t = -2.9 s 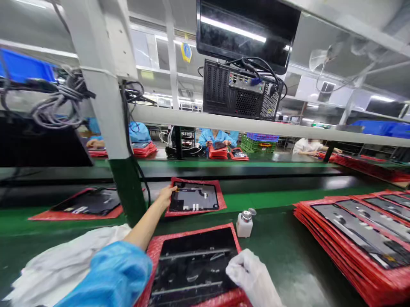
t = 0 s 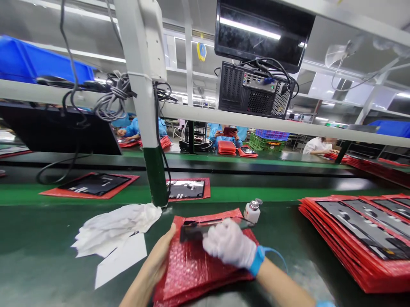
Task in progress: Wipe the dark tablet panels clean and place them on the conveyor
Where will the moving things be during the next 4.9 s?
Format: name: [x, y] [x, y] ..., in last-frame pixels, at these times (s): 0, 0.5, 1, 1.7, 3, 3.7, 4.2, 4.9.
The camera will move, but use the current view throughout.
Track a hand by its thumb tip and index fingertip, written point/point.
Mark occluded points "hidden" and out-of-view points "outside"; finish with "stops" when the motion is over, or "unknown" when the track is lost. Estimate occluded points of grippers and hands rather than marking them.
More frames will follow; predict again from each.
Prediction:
dark tablet panel: [204, 229] [208, 249] [209, 248] [206, 247] [191, 186] stops
dark tablet panel: hidden hidden hidden hidden [216, 245] [212, 249] [217, 245] [225, 230]
red bubble wrap sleeve: [189, 264] [174, 236] [174, 232] [173, 233] [230, 184] stops
red bubble wrap sleeve: hidden hidden hidden hidden [172, 239] [178, 227] [185, 220] [192, 260]
small white wiping cloth: [210, 241] [200, 225] [203, 230] [207, 239] [190, 220] [189, 256] [259, 245] [237, 218]
left hand: [183, 223]/[190, 230] [185, 239]/[186, 226] [185, 235]/[183, 224] [185, 235]/[183, 223] [189, 206]/[183, 205] [183, 224]/[176, 231] [197, 220]/[188, 212] [182, 229]/[182, 225]
right hand: [208, 240]/[207, 245] [203, 229]/[198, 219] unknown

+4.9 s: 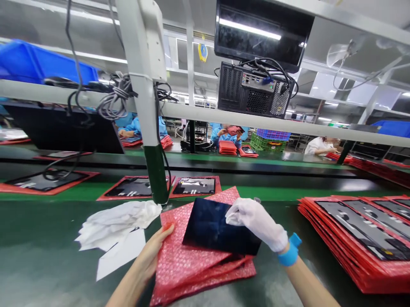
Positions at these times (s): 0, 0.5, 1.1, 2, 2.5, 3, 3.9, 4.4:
dark tablet panel: [221, 227] [215, 219] [197, 259] [204, 255] [221, 203] [228, 183] [200, 187] [200, 187]
dark tablet panel: hidden hidden hidden hidden [210, 235] [210, 235] [203, 245] [205, 241]
red bubble wrap sleeve: [189, 256] [199, 261] [167, 235] [173, 232] [227, 198] [248, 185] [222, 188] [222, 188]
red bubble wrap sleeve: hidden hidden hidden hidden [244, 230] [244, 230] [246, 243] [180, 218]
small white wiping cloth: [233, 215] [239, 216] [223, 233] [207, 253] [264, 240] [249, 240] [208, 230] [232, 250]
left hand: [180, 226]/[180, 222] [179, 241]/[178, 235] [179, 241]/[183, 229] [182, 241]/[182, 230] unknown
right hand: [232, 212]/[227, 221] [231, 219]/[231, 225] [225, 234]/[214, 234] [206, 256]/[201, 249] [261, 236]/[260, 241] [251, 239]/[250, 242] [209, 239]/[203, 226] [226, 251]/[224, 244]

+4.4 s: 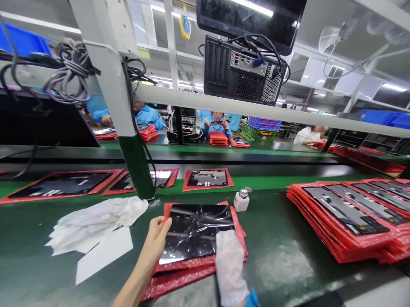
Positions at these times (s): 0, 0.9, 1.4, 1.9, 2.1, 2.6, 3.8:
dark tablet panel: [195, 233] [202, 238] [197, 245] [195, 249] [193, 250] [197, 247] [196, 247]
red bubble wrap sleeve: [167, 213] [159, 236] [158, 238] [156, 229] stops
small white wiping cloth: [224, 239] [211, 212] [206, 267] [191, 222] [224, 221] [207, 244] [222, 223]
left hand: [170, 217]/[166, 220] [169, 231]/[171, 221] [173, 237]/[176, 230] [167, 242]/[168, 230] [168, 241]/[167, 230] [170, 239]/[172, 227] [170, 236]/[172, 226]
right hand: [218, 241]/[216, 234] [210, 209]/[207, 215] [208, 268]/[201, 274] [189, 224]/[185, 222] [223, 217]/[220, 218] [205, 244]/[202, 238] [224, 218]/[221, 221]

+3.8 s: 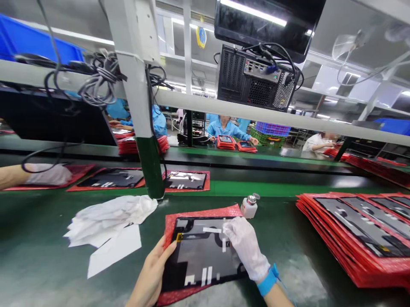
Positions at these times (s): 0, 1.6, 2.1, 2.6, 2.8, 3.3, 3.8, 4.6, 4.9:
dark tablet panel: [204, 252] [190, 180] stops
dark tablet panel: hidden [209, 230] [204, 247] [206, 247] [202, 248] [204, 242] [210, 239] [199, 256] [200, 256]
red bubble wrap sleeve: [169, 230] [213, 180] stops
red bubble wrap sleeve: hidden [241, 228] [245, 252] [246, 252] [183, 287] [189, 281] [187, 280] [164, 240] [164, 241]
small white wiping cloth: [229, 229] [251, 233] [183, 224] [178, 254] [240, 249] [242, 233] [219, 221] [213, 234] [198, 228]
left hand: [180, 238]/[180, 227] [204, 156]/[204, 157] [174, 242]/[169, 235] [175, 237]/[168, 246] [174, 233]/[168, 242] [177, 231]/[175, 226] [177, 238]/[179, 231] [176, 249]/[179, 234] [173, 249]/[174, 235]
right hand: [232, 223]/[228, 227] [250, 229]/[249, 236] [186, 223]/[183, 224] [190, 255]/[183, 246] [238, 254]/[230, 243] [237, 228]/[232, 235] [220, 213]/[216, 220] [212, 235]/[205, 234] [197, 232]/[192, 222]

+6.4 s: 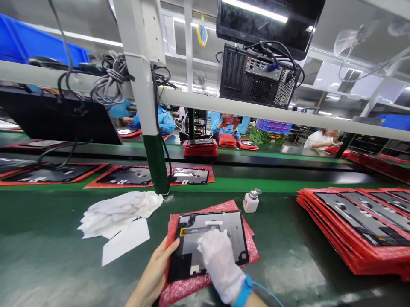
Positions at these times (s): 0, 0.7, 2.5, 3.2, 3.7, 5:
dark tablet panel: [206, 244] [208, 243] [219, 177] stops
dark tablet panel: hidden hidden [216, 235] [214, 243] [215, 244] [226, 240]
red bubble wrap sleeve: [172, 230] [174, 229] [239, 178] stops
red bubble wrap sleeve: hidden hidden [173, 232] [178, 235] [178, 235] [193, 260]
small white wiping cloth: [206, 242] [247, 240] [255, 230] hidden hidden [226, 215]
left hand: [182, 237]/[181, 224] [182, 237]/[181, 225] [173, 228]/[167, 229] [180, 229]/[178, 223] [183, 229]/[181, 222] [196, 236]/[199, 228]
right hand: [205, 244]/[201, 240] [249, 236]/[247, 241] [249, 213]/[247, 220] unknown

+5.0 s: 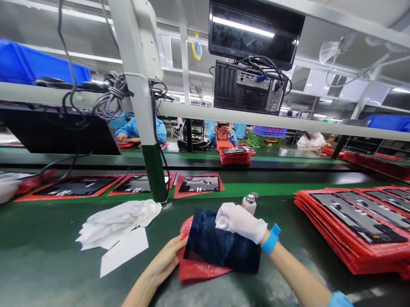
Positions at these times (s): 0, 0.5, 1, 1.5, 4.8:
dark tablet panel: [221, 242] [210, 243] [206, 248] [204, 242] [235, 172]
red bubble wrap sleeve: [191, 266] [190, 281] [185, 291] [187, 287] [250, 172]
small white wiping cloth: [223, 219] [209, 259] [204, 226] hidden hidden
left hand: [194, 242]/[197, 233] [188, 234]/[193, 237] [188, 244]/[188, 232] [185, 241]/[184, 229] [245, 179]/[250, 178]
right hand: [225, 218]/[221, 224] [204, 265]/[205, 271] [204, 226]/[198, 224] unknown

